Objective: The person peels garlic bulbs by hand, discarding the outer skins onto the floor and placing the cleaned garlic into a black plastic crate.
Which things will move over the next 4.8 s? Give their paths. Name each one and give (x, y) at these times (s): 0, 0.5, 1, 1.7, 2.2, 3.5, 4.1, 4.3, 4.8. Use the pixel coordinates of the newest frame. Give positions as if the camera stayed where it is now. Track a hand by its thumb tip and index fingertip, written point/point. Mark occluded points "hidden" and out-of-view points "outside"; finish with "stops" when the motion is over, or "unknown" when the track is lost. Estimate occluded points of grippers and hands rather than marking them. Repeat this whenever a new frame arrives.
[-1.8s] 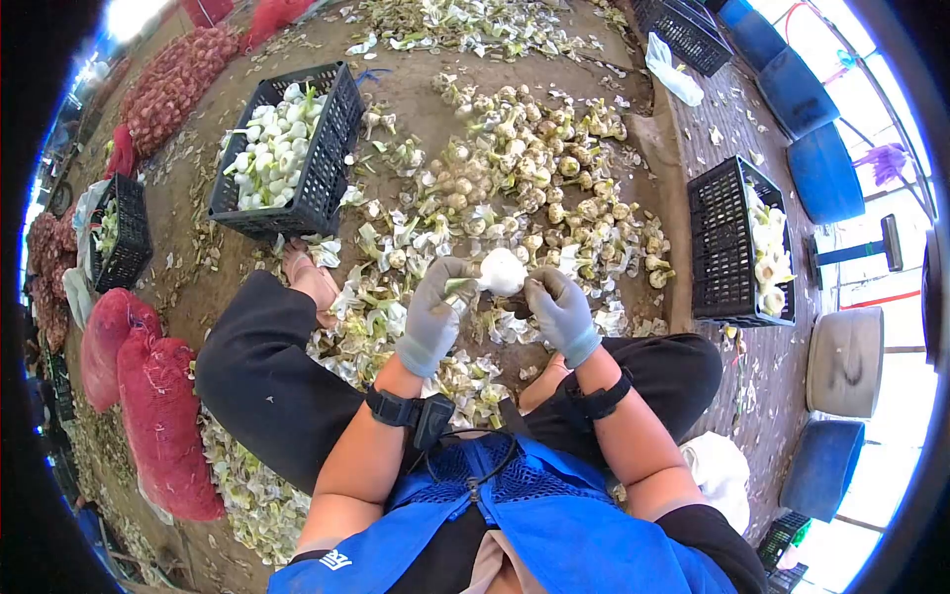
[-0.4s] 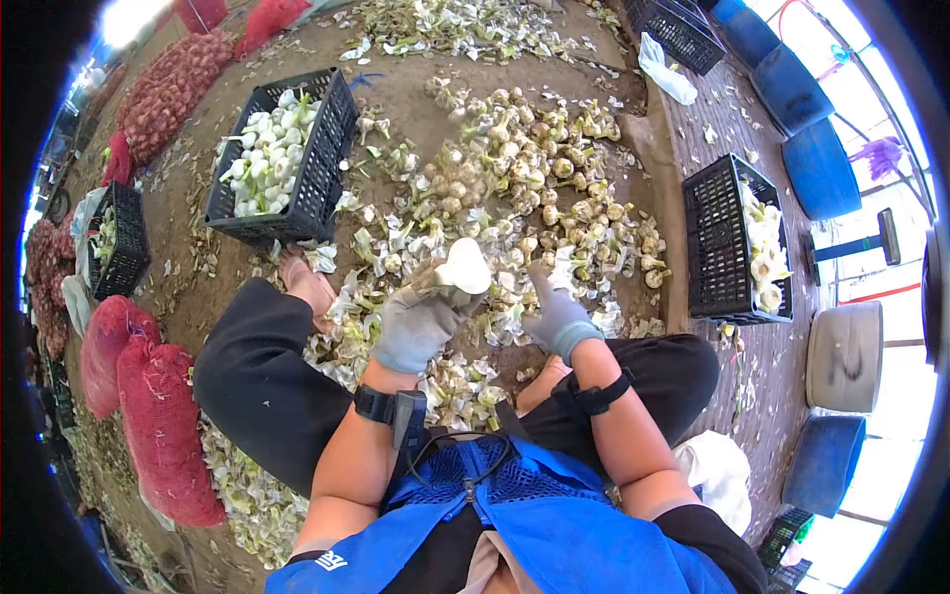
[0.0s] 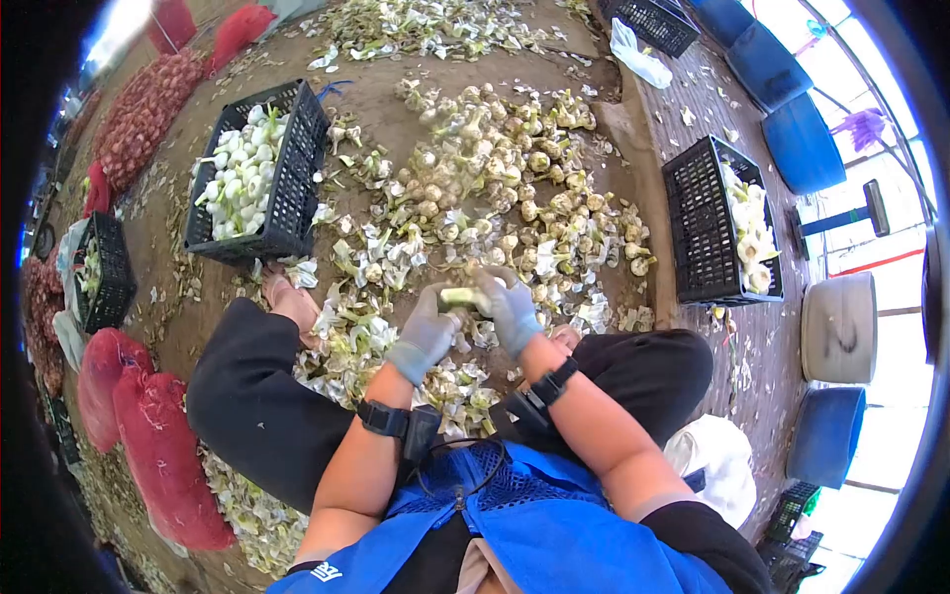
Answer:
white garlic bulb with green stem: (475, 298) hidden hidden (537, 196) (490, 313) (489, 325) (470, 382) (485, 334) (486, 334)
garlic bulb with short stem: hidden hidden hidden (520, 176) (457, 273) (464, 282) (435, 351) (464, 297) (464, 279)
left hand: (462, 313)/(454, 290) (472, 324)/(458, 294) (457, 308)/(451, 288) (467, 288)/(452, 261) (432, 284)/(432, 261) (422, 311)/(438, 288) (395, 308)/(396, 277) (449, 321)/(454, 274) (442, 304)/(435, 274)
right hand: (477, 275)/(475, 270) (561, 218)/(560, 215) (554, 147)/(550, 135) (532, 169)/(521, 173) (485, 269)/(460, 259) (493, 279)/(471, 279) (448, 358)/(429, 349) (477, 293)/(464, 291) (476, 297)/(471, 279)

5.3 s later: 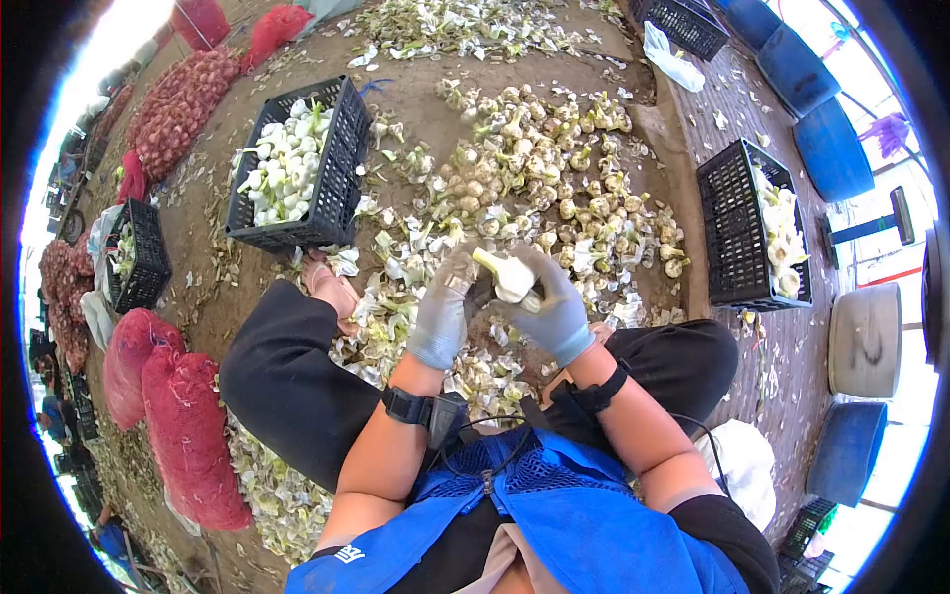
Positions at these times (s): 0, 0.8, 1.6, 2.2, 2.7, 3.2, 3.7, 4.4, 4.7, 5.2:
white garlic bulb with green stem: hidden hidden (521, 390) (532, 313) (531, 319) (530, 325) (767, 206) hidden hidden hidden
garlic bulb with short stem: (512, 278) (505, 289) (483, 376) (504, 270) (482, 261) (515, 277) (765, 183) hidden hidden hidden
left hand: (468, 263)/(475, 247) (474, 280)/(470, 236) (458, 296)/(474, 287) (486, 286)/(481, 261) (453, 269)/(471, 260) (487, 290)/(498, 277) (543, 303)/(538, 278) (551, 313)/(548, 297) (536, 307)/(535, 295) (523, 308)/(519, 299)
right hand: (504, 301)/(519, 250) (507, 302)/(511, 265) (493, 383)/(473, 373) (540, 278)/(535, 288) (510, 304)/(522, 268) (524, 284)/(526, 254) (790, 193)/(770, 172) (655, 258)/(659, 264) (673, 260)/(682, 272) (654, 245)/(659, 243)

